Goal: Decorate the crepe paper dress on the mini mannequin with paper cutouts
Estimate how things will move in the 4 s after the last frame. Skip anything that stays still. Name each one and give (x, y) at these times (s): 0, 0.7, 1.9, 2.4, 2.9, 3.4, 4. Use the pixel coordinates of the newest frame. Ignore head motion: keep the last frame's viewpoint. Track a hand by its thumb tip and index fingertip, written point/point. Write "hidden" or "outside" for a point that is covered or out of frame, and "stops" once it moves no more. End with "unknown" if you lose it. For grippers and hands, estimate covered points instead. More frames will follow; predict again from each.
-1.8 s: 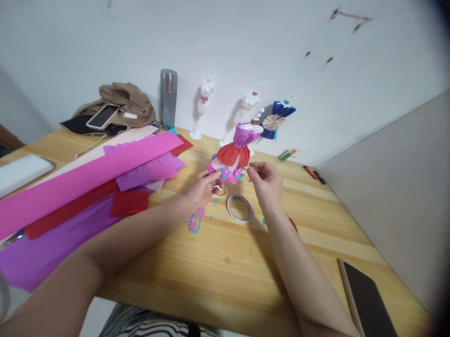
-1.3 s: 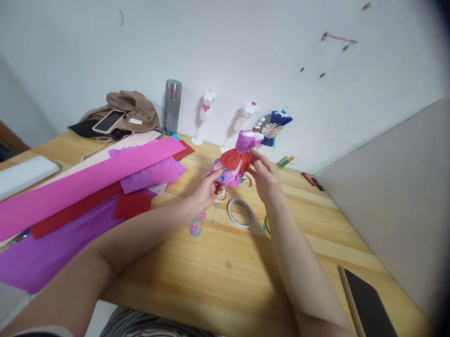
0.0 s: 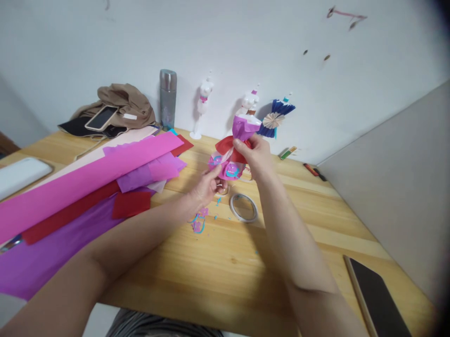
left hand: (228, 163)/(225, 171) (230, 166)/(230, 170) (232, 170)/(230, 170) (231, 169)/(230, 173) (231, 171)/(233, 172) stops
right hand: (230, 139)/(235, 143) (231, 184)/(232, 181) (231, 181)/(229, 184) (234, 181)/(231, 185) (236, 175)/(232, 174) (234, 177)/(230, 179) (236, 179)/(231, 182)

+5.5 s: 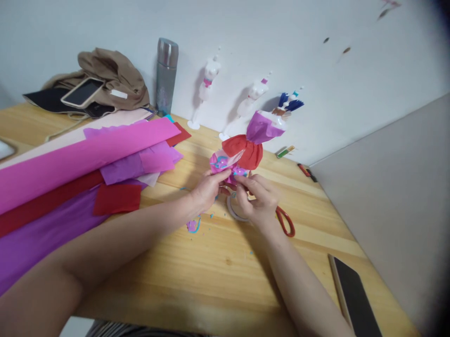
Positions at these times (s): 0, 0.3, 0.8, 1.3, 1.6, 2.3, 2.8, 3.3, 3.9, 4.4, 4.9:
left hand: (234, 168)/(234, 172) (235, 169)/(236, 172) (236, 167)/(235, 171) (242, 169)/(237, 171) (241, 167)/(236, 172) (239, 169)/(235, 173) (237, 167)/(235, 173) (233, 165)/(233, 171) (233, 167)/(235, 171) (242, 176)/(236, 177) (239, 177)/(234, 180)
right hand: (239, 184)/(230, 180) (235, 186)/(227, 179) (247, 183)/(237, 184) (245, 175)/(243, 174) (239, 171)/(243, 174) (242, 171)/(246, 175) (247, 172)/(249, 175) (235, 179)/(234, 183) (234, 179)/(234, 185) (249, 175)/(246, 177) (241, 175)/(235, 177)

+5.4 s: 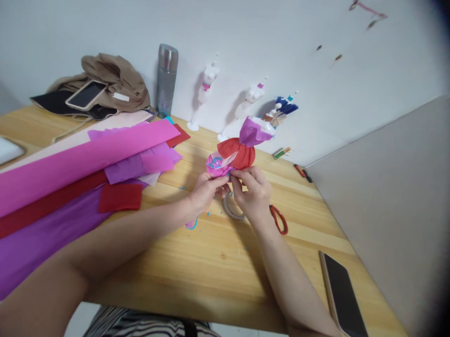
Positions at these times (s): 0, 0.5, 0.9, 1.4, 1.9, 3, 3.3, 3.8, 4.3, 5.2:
left hand: (232, 177)/(230, 177) (232, 176)/(232, 177) (236, 176)/(233, 178) (233, 174)/(231, 177) (234, 173)/(231, 177) (234, 173)/(232, 175) (233, 171)/(232, 173) (228, 165)/(227, 173) (226, 166)/(226, 171) (236, 173)/(232, 173)
right hand: (233, 174)/(225, 175) (234, 174)/(228, 177) (234, 174)/(231, 179) (234, 175)/(233, 180) (233, 176)/(233, 179) (234, 173)/(234, 178) (233, 172)/(235, 175) (233, 172)/(235, 175) (233, 181)/(230, 181) (245, 178)/(238, 178)

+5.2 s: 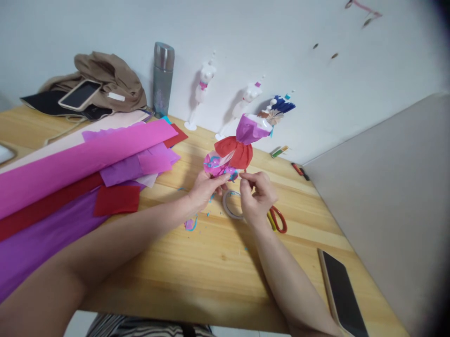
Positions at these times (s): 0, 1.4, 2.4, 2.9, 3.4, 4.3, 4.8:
mini mannequin in purple and red paper dress: (236, 151) (233, 149) (232, 145) (229, 144) (225, 143) stops
left hand: (234, 173)/(230, 174) (224, 164)/(215, 168) (219, 166)/(215, 166) (216, 163)/(212, 161) (199, 150)/(201, 158) (210, 153)/(202, 159) (208, 147)/(208, 160)
right hand: (244, 178)/(237, 179) (262, 111)/(248, 118) (248, 114)/(244, 109) (242, 108)/(240, 106) (228, 114)/(232, 99) unknown

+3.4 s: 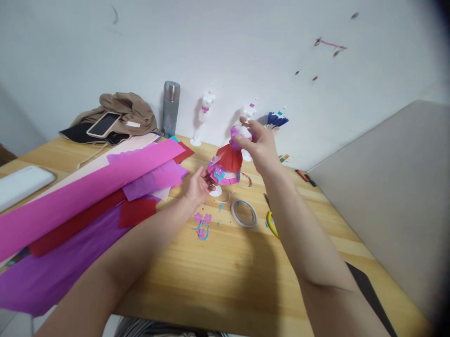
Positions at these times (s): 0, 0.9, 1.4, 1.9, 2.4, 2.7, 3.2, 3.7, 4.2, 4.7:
left hand: (207, 165)/(209, 171) (217, 166)/(210, 172) (215, 162)/(215, 173) (225, 169)/(218, 174) (225, 168)/(222, 173) (230, 173)/(224, 173) (229, 174)/(222, 176) stops

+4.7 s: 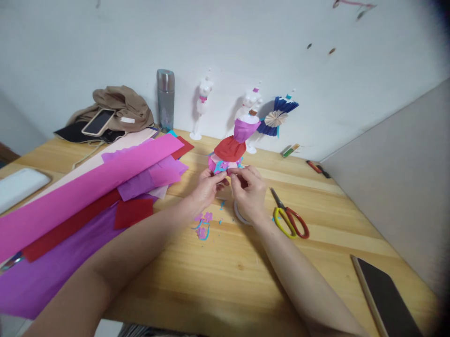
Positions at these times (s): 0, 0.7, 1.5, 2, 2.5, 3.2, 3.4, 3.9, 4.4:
white tape roll: (243, 213) (243, 213) (243, 213) (243, 213) (254, 214) (257, 208) (255, 209) (253, 209) (267, 204)
left hand: (229, 172)/(224, 170) (230, 171)/(224, 170) (231, 174)/(224, 174) (242, 198)/(241, 194) (243, 213)/(251, 219) (244, 207)/(244, 211) (240, 204)/(239, 210) (243, 205)/(245, 210) (252, 203)/(249, 205)
right hand: (232, 174)/(226, 174) (229, 177)/(223, 175) (257, 181)/(257, 183) (262, 202)/(259, 203) unknown

